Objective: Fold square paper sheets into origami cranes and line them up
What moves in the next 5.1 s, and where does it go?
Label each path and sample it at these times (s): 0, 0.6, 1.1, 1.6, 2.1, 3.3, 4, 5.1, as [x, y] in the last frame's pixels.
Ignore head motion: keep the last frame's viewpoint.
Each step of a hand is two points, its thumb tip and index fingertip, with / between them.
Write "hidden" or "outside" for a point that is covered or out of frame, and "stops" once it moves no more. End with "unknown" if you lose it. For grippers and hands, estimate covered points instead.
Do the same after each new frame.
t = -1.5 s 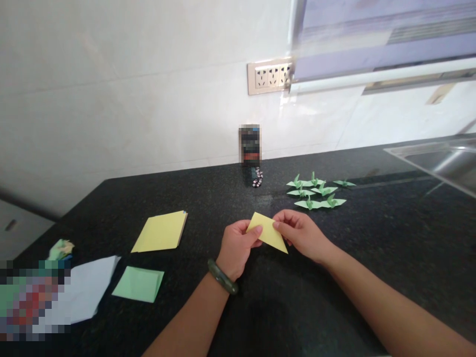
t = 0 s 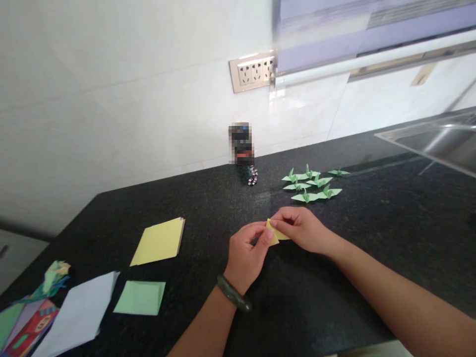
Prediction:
folded yellow origami paper: [274, 234] [272, 238] [272, 242] [263, 226] [264, 223] [267, 224] [259, 221] [260, 229]
left hand: [270, 232]/[273, 230] [270, 231]/[268, 230] [272, 233]/[270, 233] [257, 222]/[256, 226] [256, 222]/[256, 220] [256, 219]/[260, 222] [272, 231]/[272, 232] [274, 232]/[276, 235]
right hand: [271, 222]/[270, 229] [271, 224]/[271, 231] [268, 225]/[271, 233] [266, 221]/[266, 221] [265, 226]/[271, 234] [268, 225]/[274, 235] [267, 225]/[270, 212] [269, 223]/[272, 229]

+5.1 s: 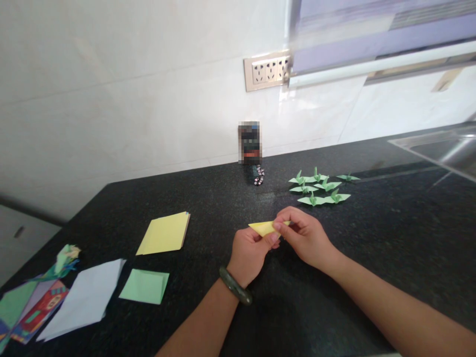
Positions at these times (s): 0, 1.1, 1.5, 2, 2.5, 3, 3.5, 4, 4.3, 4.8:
folded yellow origami paper: [266, 228] [262, 222] [261, 221] [262, 222] [263, 225] [265, 225] [268, 229] [272, 233] [273, 239] [274, 243]
left hand: [280, 232]/[281, 236] [269, 225]/[271, 226] [267, 224]/[269, 226] [268, 225]/[270, 231] [271, 226]/[272, 233] [271, 227]/[273, 231] [280, 234]/[283, 236] [280, 236]/[279, 236] [277, 232]/[271, 240] [258, 220]/[265, 239]
right hand: [276, 223]/[277, 229] [263, 239]/[269, 244] [265, 235]/[272, 234] [269, 230]/[271, 230] [274, 225]/[280, 228] [288, 205]/[286, 211] [271, 231]/[272, 228] [274, 227]/[275, 235] [272, 231]/[275, 238] [271, 235]/[276, 244]

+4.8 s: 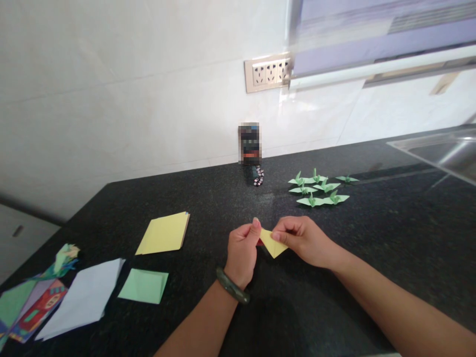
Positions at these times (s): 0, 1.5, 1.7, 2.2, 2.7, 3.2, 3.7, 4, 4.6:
folded yellow origami paper: [273, 243] [274, 227] [275, 228] [275, 230] [275, 231] [275, 231] [275, 231] [273, 230] [284, 228]
left hand: [258, 220]/[264, 239] [263, 222]/[267, 234] [265, 223]/[268, 237] [266, 222]/[268, 238] [266, 223]/[268, 238] [267, 223]/[268, 237] [268, 223]/[267, 238] [266, 222]/[266, 236] [271, 227]/[272, 228]
right hand: [270, 235]/[275, 244] [277, 222]/[272, 227] [277, 221]/[274, 227] [277, 220]/[271, 225] [276, 221]/[270, 225] [275, 222]/[272, 226] [275, 222]/[272, 225] [276, 221]/[272, 222] [273, 231]/[276, 226]

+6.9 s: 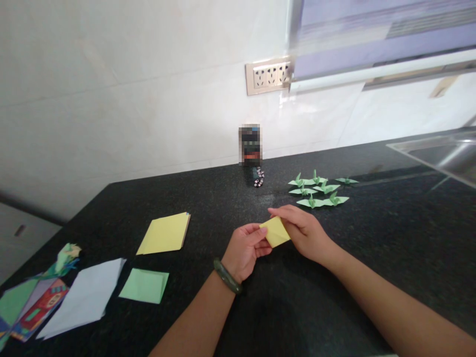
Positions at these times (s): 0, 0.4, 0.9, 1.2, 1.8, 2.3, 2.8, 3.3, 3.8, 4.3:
folded yellow origami paper: [275, 231] [271, 221] [274, 231] [276, 234] [275, 236] [277, 230] [279, 228] [272, 220] [280, 227] [272, 221]
left hand: [269, 227]/[270, 229] [267, 224]/[265, 223] [279, 234]/[277, 239] [276, 232]/[276, 237] [265, 223]/[273, 239] [279, 238]/[275, 249] [280, 236]/[281, 243] [274, 230]/[275, 243] [281, 238]/[279, 252] [275, 230]/[277, 238]
right hand: [283, 220]/[268, 213] [273, 225]/[278, 229] [273, 225]/[275, 231] [274, 225]/[281, 235] [273, 226]/[280, 236] [277, 220]/[283, 230] [277, 220]/[285, 231] [269, 229]/[277, 237] [273, 228]/[279, 232] [274, 226]/[282, 231]

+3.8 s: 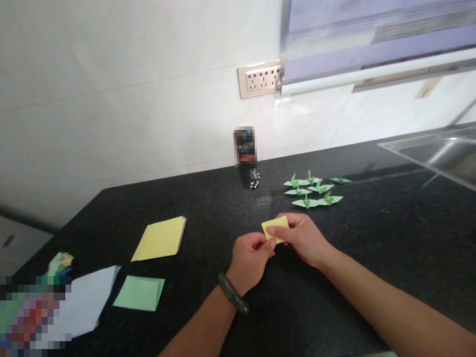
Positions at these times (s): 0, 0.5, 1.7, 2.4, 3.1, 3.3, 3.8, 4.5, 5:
folded yellow origami paper: [275, 229] [267, 223] [263, 228] [262, 228] [269, 233] [268, 234] [267, 235] [271, 238] [271, 239]
left hand: [276, 240]/[275, 254] [270, 232]/[272, 240] [257, 224]/[261, 223] [256, 223]/[263, 221] [263, 226]/[269, 232] [262, 226]/[269, 229] [262, 227]/[268, 230] stops
right hand: [267, 230]/[274, 234] [268, 228]/[277, 233] [271, 225]/[274, 219] [274, 225]/[271, 223] [276, 227]/[266, 221] [278, 231]/[265, 229] [276, 233]/[263, 236] [277, 235]/[265, 239] [278, 237]/[266, 242]

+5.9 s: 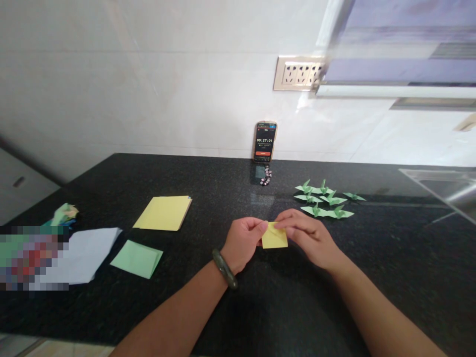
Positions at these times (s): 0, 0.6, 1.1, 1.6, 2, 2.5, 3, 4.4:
right hand: [286, 229]/[276, 230] [276, 230]/[283, 239] [274, 234]/[278, 241] [276, 233]/[282, 240] [276, 229]/[283, 234] [273, 229]/[277, 237] [274, 230]/[280, 241] [274, 232]/[285, 244]

